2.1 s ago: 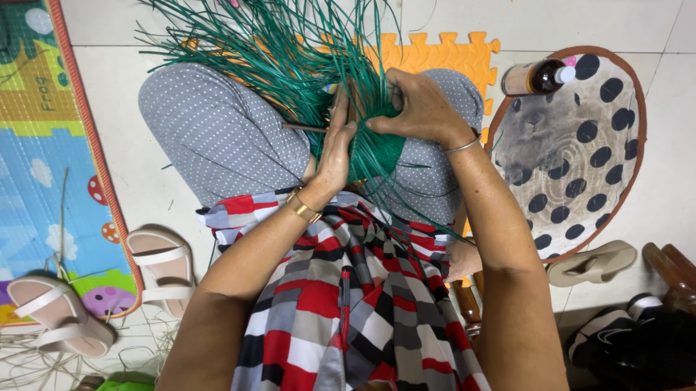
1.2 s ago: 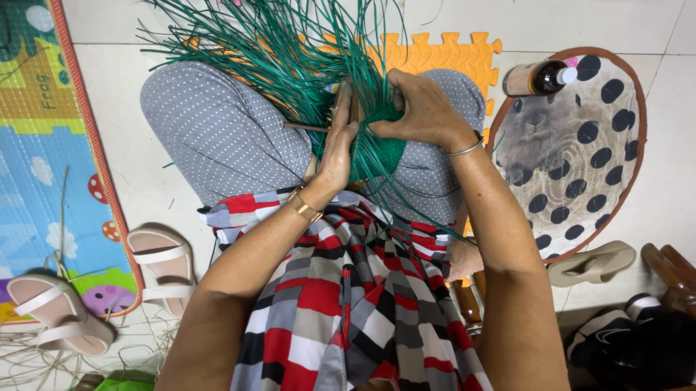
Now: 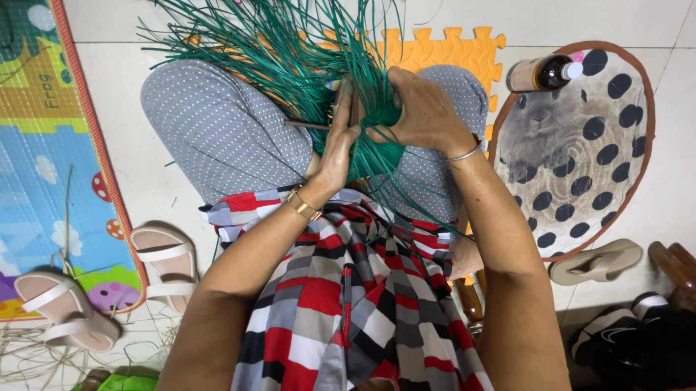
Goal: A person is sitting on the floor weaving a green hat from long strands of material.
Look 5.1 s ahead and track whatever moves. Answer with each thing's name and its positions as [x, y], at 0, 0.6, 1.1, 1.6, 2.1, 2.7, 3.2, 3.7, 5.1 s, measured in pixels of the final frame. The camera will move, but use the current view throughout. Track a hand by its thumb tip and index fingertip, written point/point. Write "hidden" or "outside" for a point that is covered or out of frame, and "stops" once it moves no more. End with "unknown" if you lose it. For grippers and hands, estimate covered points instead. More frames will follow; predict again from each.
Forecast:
green woven hat with loose strands: [371, 143] [376, 139] [376, 132] [386, 125] [380, 128] [370, 145] [374, 142] stops
brown bottle with white cap: [543, 74] [543, 74] [543, 74] [561, 79] [523, 87] [410, 117] [409, 103] [410, 88] [410, 83]
left hand: [356, 131]/[351, 83] [361, 132]/[353, 89] [382, 120]/[361, 88] [378, 87]/[365, 97] [365, 118]/[347, 83] [362, 114]/[352, 79] [362, 119]/[352, 85] stops
right hand: [364, 134]/[393, 99] [387, 127]/[398, 89] [374, 170]/[382, 171] [526, 76]/[597, 89] [502, 85]/[558, 68] [380, 114]/[423, 81] [435, 104]/[416, 91] [387, 83]/[438, 63] [400, 84]/[429, 61]

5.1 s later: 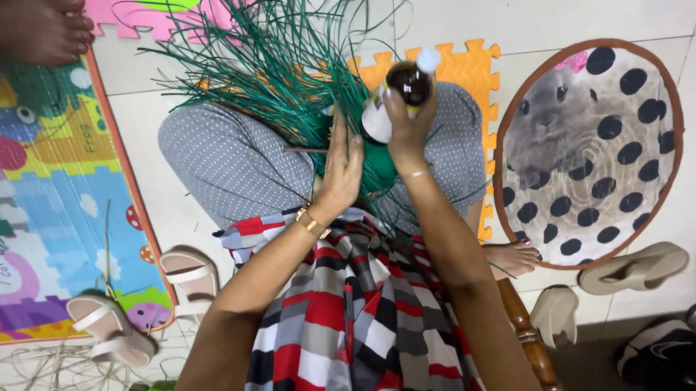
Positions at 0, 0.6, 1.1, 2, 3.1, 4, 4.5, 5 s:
green woven hat with loose strands: [372, 161] [374, 147] [372, 141] [376, 144] [383, 151] [380, 159] [378, 157] [375, 152]
brown bottle with white cap: [398, 98] [429, 141] [426, 141] [436, 112] [416, 75] [416, 116] [417, 105] [578, 51]
right hand: [387, 100]/[416, 74] [404, 129]/[444, 110] [409, 138]/[438, 110] [423, 94]/[443, 75] [394, 63]/[426, 48] [390, 124]/[428, 92] [399, 118]/[421, 83] [552, 39]/[624, 38]

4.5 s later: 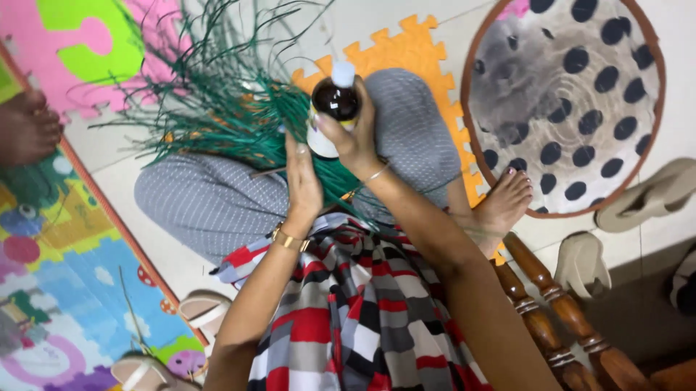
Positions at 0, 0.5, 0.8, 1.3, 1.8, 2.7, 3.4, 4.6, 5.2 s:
green woven hat with loose strands: [329, 165] [323, 162] [325, 163] [324, 167] [312, 176] [315, 173] [310, 175] [315, 172] [315, 172]
brown bottle with white cap: [332, 111] [492, 5] [488, 8] [468, 11] stops
left hand: [301, 150]/[291, 128] [309, 150]/[279, 126] [316, 147]/[300, 145] [327, 138]/[306, 131] [303, 65]/[297, 67] [295, 159]/[288, 162] [296, 154]/[288, 154] [299, 149]/[297, 146] [300, 148]/[290, 153]
right hand: [319, 127]/[329, 89] [466, 1]/outside [469, 2]/outside [494, 45]/[522, 34] [321, 158]/[311, 121] [312, 147]/[301, 137] [304, 154]/[301, 149] [303, 150]/[305, 142] [305, 136]/[299, 124]

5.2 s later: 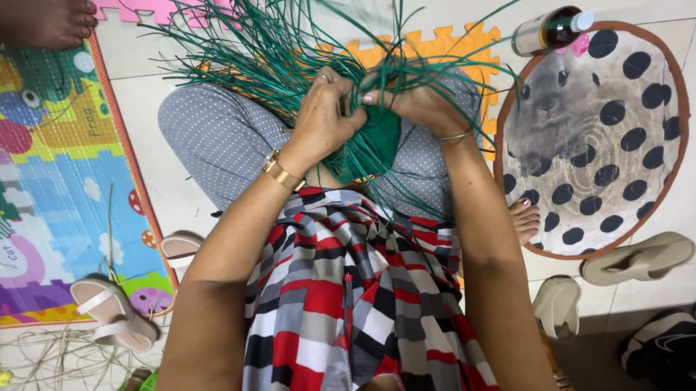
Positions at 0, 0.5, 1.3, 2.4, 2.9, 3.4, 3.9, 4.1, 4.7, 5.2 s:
left hand: [358, 110]/[347, 112] [360, 107]/[343, 114] [362, 105]/[343, 111] [370, 108]/[354, 102] [365, 101]/[353, 98] [368, 95]/[356, 91] [367, 94]/[354, 87] [363, 93]/[342, 77] [368, 100]/[363, 92] [375, 96]/[371, 90]
right hand: [369, 99]/[367, 85] [379, 121]/[378, 113] [388, 116]/[388, 112] [375, 92]/[375, 86] [388, 114]/[387, 105] [387, 75]/[387, 66] [388, 107]/[387, 98] [391, 109]/[392, 102] [389, 104]/[390, 95] [391, 109]/[392, 103]

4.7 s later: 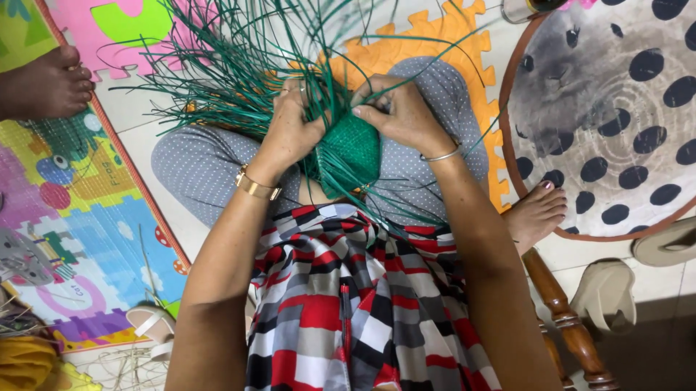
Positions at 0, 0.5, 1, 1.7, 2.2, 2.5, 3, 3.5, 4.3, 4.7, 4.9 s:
green woven hat with loose strands: [346, 148] [348, 148] [348, 147] [346, 151] [341, 152] [343, 151] [351, 147] [342, 154] [340, 153] [333, 156] [348, 150]
left hand: [336, 115]/[331, 108] [341, 110]/[335, 105] [345, 110]/[331, 110] [344, 112]/[332, 96] [354, 109]/[342, 102] [354, 107]/[343, 102] [356, 110]/[346, 106] [350, 124]/[345, 112] [226, 58]/[203, 49] [208, 52]/[130, 28] [113, 75]/[65, 45]
right hand: [358, 114]/[356, 106] [357, 120]/[356, 115] [355, 99]/[360, 95] [327, 118]/[343, 113] [374, 87]/[384, 113] [619, 90]/[613, 117] [403, 142]/[399, 137] [361, 133]/[368, 135] [395, 173]/[379, 143] [422, 203]/[406, 167] [454, 208]/[439, 176]

